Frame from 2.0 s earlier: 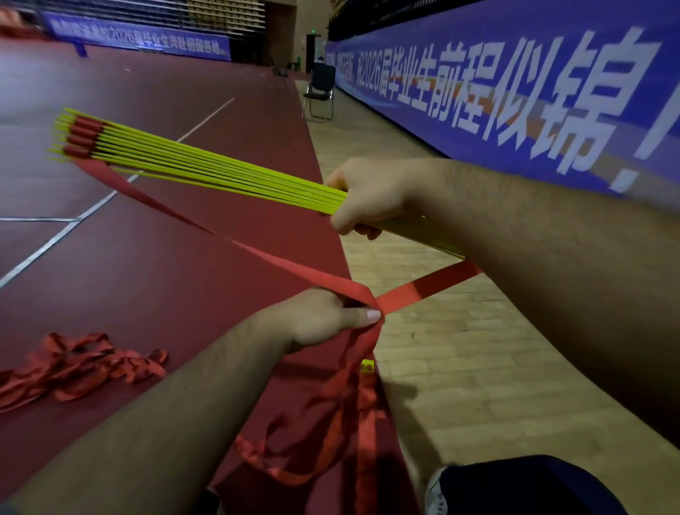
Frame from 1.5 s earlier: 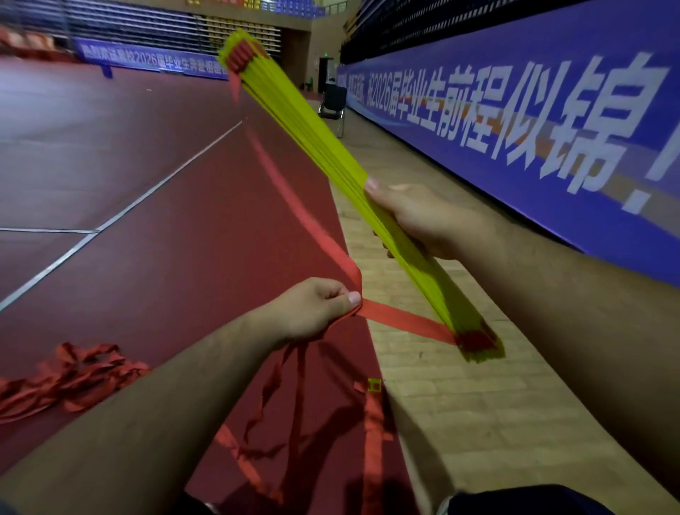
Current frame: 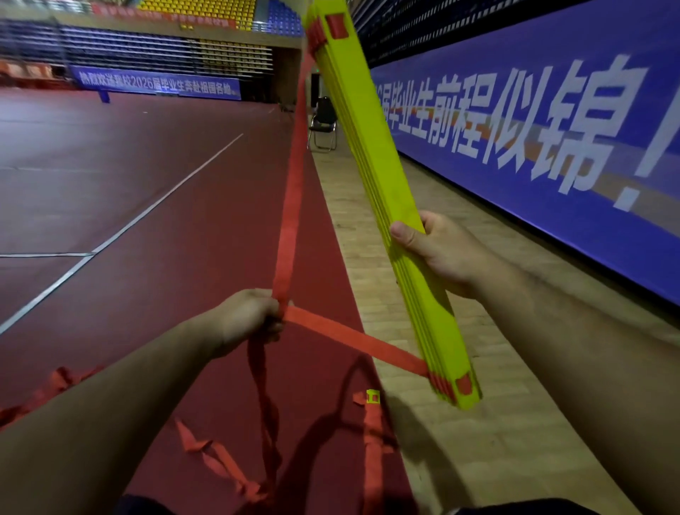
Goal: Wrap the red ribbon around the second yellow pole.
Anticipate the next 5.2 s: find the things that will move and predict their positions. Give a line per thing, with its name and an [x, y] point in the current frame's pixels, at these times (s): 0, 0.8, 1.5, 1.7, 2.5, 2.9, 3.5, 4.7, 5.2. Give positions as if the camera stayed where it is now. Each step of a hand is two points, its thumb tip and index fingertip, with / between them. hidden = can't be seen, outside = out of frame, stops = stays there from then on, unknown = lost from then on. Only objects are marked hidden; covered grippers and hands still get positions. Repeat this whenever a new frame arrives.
bundle of yellow slats: [395, 218] [408, 333] [390, 329] [395, 326] [384, 357] [386, 335] [388, 331] [393, 326] [397, 328]
long red ribbon: [282, 306] [305, 350] [314, 346] [317, 347] [316, 347] [311, 363] [317, 372] [322, 376] [319, 378]
left hand: [286, 316]/[291, 318] [308, 338]/[317, 351] [314, 337]/[320, 347] [318, 337]/[324, 347] [319, 338]/[320, 352] [316, 355]/[323, 368] [324, 366]/[335, 370] [334, 370]/[332, 401] [323, 383]/[335, 366]
right hand: [388, 222]/[388, 231] [394, 333]/[398, 326] [387, 322]/[380, 326] [382, 325]/[385, 321] [371, 334]/[374, 335] [371, 338]/[376, 329] [373, 345]/[377, 330] [379, 340]/[383, 322] [382, 338]/[386, 321]

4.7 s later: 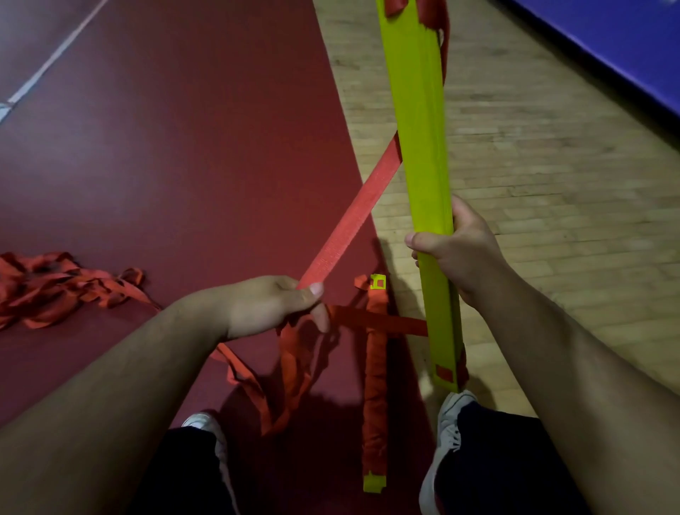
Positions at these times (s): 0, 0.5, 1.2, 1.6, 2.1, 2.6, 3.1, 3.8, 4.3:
bundle of yellow slats: [430, 212] [436, 217] [442, 224] [412, 239] [411, 258] [405, 261] [406, 257] [379, 265] [389, 246]
long red ribbon: [309, 294] [306, 292] [308, 271] [306, 269] [317, 269] [319, 265] [323, 271] [329, 273] [340, 286]
left hand: [329, 286]/[326, 330] [312, 298]/[331, 274] [305, 272]/[325, 254] [306, 271]/[326, 251] [318, 275]/[336, 254] [317, 271]/[336, 248] [327, 277]/[342, 254] [326, 285]/[346, 260] [333, 295]/[354, 268]
right hand: [403, 235]/[413, 206] [408, 231]/[418, 205] [418, 227]/[420, 224] [400, 220]/[399, 218] [386, 226]/[392, 221] [393, 236]/[389, 227] [380, 241]/[383, 235] [359, 244]/[361, 245] [356, 227]/[363, 211]

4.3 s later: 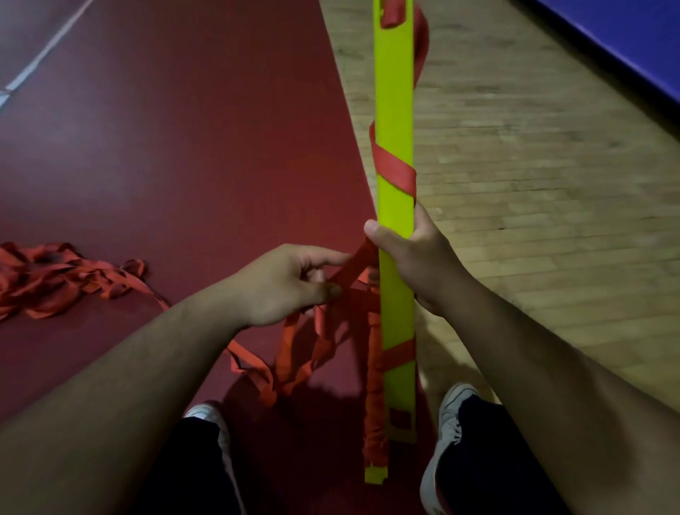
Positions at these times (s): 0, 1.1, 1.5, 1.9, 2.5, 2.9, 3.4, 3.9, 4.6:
bundle of yellow slats: [396, 239] [367, 235] [381, 241] [382, 241] [381, 240] [387, 242] [379, 247] [380, 241] [376, 234]
long red ribbon: [346, 278] [336, 267] [343, 280] [350, 274] [345, 274] [349, 283] [343, 281] [340, 263] [343, 262]
left hand: [340, 287]/[361, 260] [324, 267]/[324, 285] [334, 285]/[337, 291] [340, 271]/[338, 290] [332, 267]/[330, 285] [342, 296]/[344, 292] [338, 292]/[337, 289] [337, 275]/[330, 275] [370, 289]/[336, 262]
right hand: [364, 218]/[371, 203] [346, 244]/[359, 219] [347, 245]/[365, 214] [349, 240]/[364, 214] [351, 231]/[366, 216] [359, 231]/[377, 215] [356, 243]/[367, 218] [361, 232]/[372, 215] [374, 196]/[372, 197]

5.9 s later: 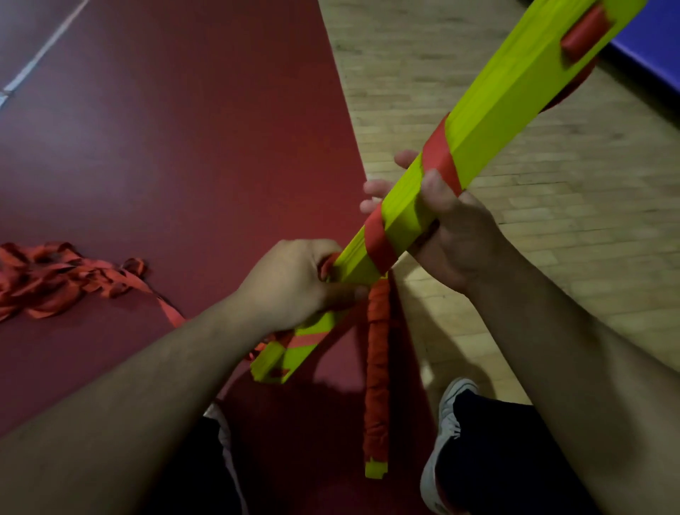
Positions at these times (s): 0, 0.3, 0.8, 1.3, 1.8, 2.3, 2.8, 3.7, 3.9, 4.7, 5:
bundle of yellow slats: [385, 234] [394, 252] [399, 250] [398, 246] [383, 242] [394, 249] [394, 242] [396, 249] [392, 246] [386, 206] [359, 211]
long red ribbon: [335, 268] [358, 287] [348, 287] [348, 276] [355, 279] [371, 283] [351, 274] [358, 281] [357, 278] [326, 225] [331, 220]
left hand: [364, 289]/[334, 281] [378, 301]/[364, 298] [338, 298]/[321, 289] [337, 286]/[336, 288] [380, 306]/[350, 287] [378, 310]/[357, 303] [325, 259]/[334, 281] [343, 281]/[323, 307] [341, 279]/[324, 304] [319, 253]/[334, 265] [321, 236]/[326, 269]
right hand: [407, 179]/[385, 169] [371, 212]/[377, 210] [374, 210]/[381, 208] [387, 188]/[394, 199] [362, 179]/[389, 183] [389, 175]/[401, 175] [407, 165]/[426, 160] [383, 186]/[408, 177] [381, 188]/[408, 179] [453, 163]/[434, 193] [460, 168]/[431, 205]

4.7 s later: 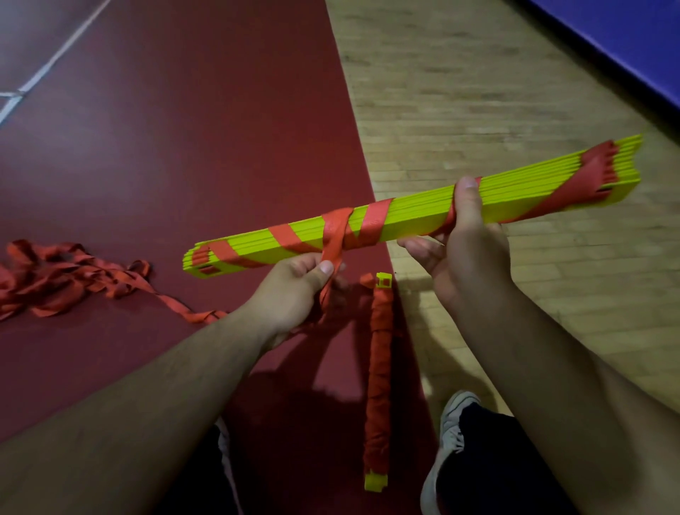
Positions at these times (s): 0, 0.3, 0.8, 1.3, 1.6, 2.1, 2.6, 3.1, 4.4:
bundle of yellow slats: [395, 217] [369, 221] [367, 199] [373, 214] [356, 220] [368, 195] [362, 209] [373, 197] [366, 207]
long red ribbon: [336, 234] [342, 229] [320, 207] [325, 213] [316, 216] [300, 197] [319, 207] [312, 200] [334, 208]
left hand: [328, 262]/[343, 274] [332, 245]/[335, 277] [315, 211]/[319, 237] [314, 220]/[326, 250] [316, 223]/[328, 236] [293, 192]/[322, 219] [324, 224]/[318, 265] [312, 203]/[326, 233] [327, 230]/[333, 256]
right hand: [464, 178]/[443, 206] [470, 182]/[440, 217] [448, 160]/[420, 174] [442, 178]/[419, 198] [441, 178]/[413, 208] [396, 194]/[398, 173] [437, 179]/[410, 206] [407, 187]/[406, 180] [432, 180]/[416, 197]

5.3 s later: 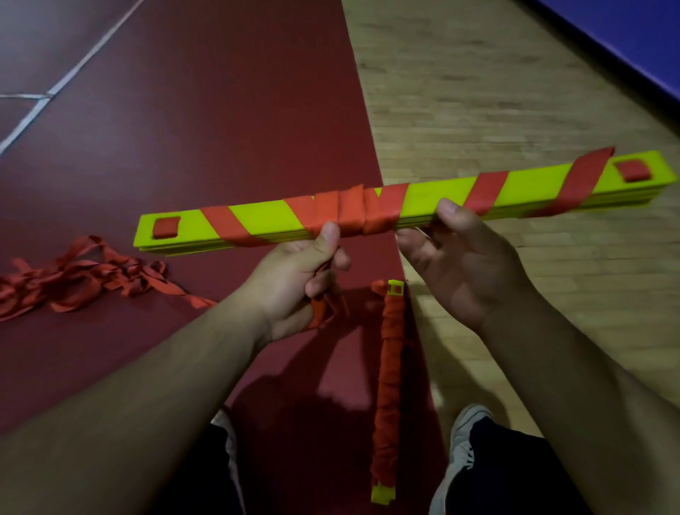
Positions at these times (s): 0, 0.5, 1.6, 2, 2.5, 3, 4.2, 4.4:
bundle of yellow slats: [388, 208] [387, 211] [397, 213] [392, 218] [400, 212] [402, 212] [389, 224] [387, 219]
long red ribbon: [342, 211] [346, 213] [355, 215] [352, 219] [343, 212] [339, 210] [356, 222] [340, 219]
left hand: [337, 222]/[346, 269] [338, 229]/[342, 272] [346, 238]/[339, 264] [343, 241]/[338, 263] [323, 215]/[334, 259] [320, 214]/[332, 253] [345, 233]/[352, 266] [327, 222]/[334, 260]
right hand: [429, 199]/[422, 199] [422, 217]/[409, 208] [436, 196]/[438, 196] [439, 193]/[423, 214] [420, 219]/[403, 219] [427, 205]/[395, 214] [431, 204]/[414, 229] [417, 206]/[398, 229]

